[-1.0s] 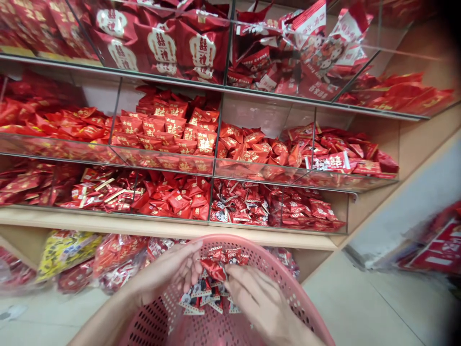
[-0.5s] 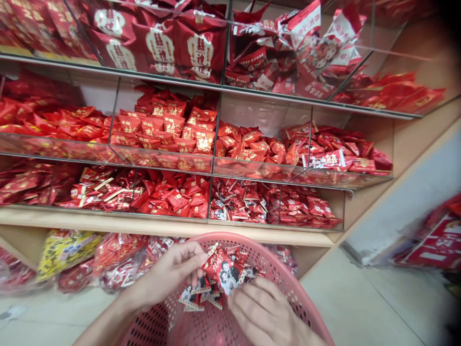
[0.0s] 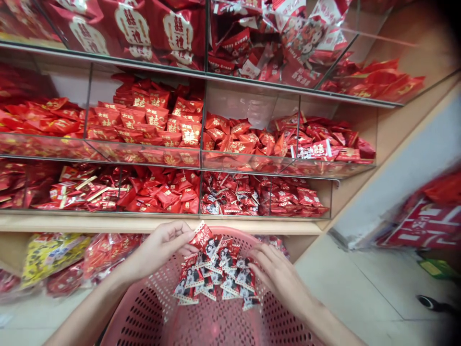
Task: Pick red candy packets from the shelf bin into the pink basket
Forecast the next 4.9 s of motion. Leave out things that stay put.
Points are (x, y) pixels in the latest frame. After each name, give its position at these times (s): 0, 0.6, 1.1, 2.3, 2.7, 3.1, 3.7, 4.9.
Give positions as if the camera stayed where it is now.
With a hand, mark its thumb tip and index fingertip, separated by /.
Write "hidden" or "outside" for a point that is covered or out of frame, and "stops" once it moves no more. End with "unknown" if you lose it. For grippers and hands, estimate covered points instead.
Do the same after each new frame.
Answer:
red candy packet with couple picture: (206, 244) (232, 242) (244, 253) (243, 258) stops
red candy packet with couple picture: hidden hidden hidden hidden hidden (245, 195) (206, 241) (191, 307)
left hand: (197, 235)/(194, 243) (228, 231)/(221, 236) (244, 238)/(238, 238) (149, 244)/(152, 246) (152, 260)/(156, 252) (157, 254)/(161, 251) (176, 228)/(197, 238) (183, 270)/(189, 259)

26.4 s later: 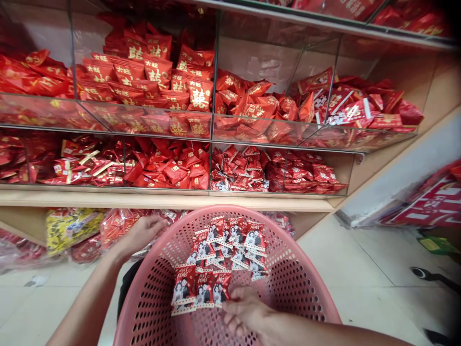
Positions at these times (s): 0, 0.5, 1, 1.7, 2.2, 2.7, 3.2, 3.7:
red candy packet with couple picture: (220, 287) (240, 305) (249, 288) (250, 295) (251, 304) (245, 308) (240, 302) (234, 302)
left hand: (170, 221)/(164, 229) (233, 276)/(230, 288) (242, 265)/(239, 279) (237, 269)/(231, 282) (252, 285)/(250, 299) (250, 284)/(247, 299) (244, 271)/(237, 284) unknown
right hand: (217, 301)/(229, 303) (254, 325)/(261, 329) (251, 312)/(247, 312) (254, 325)/(255, 332) (252, 327)/(263, 331) (260, 313)/outside (257, 310)/outside (230, 302)/(235, 302)

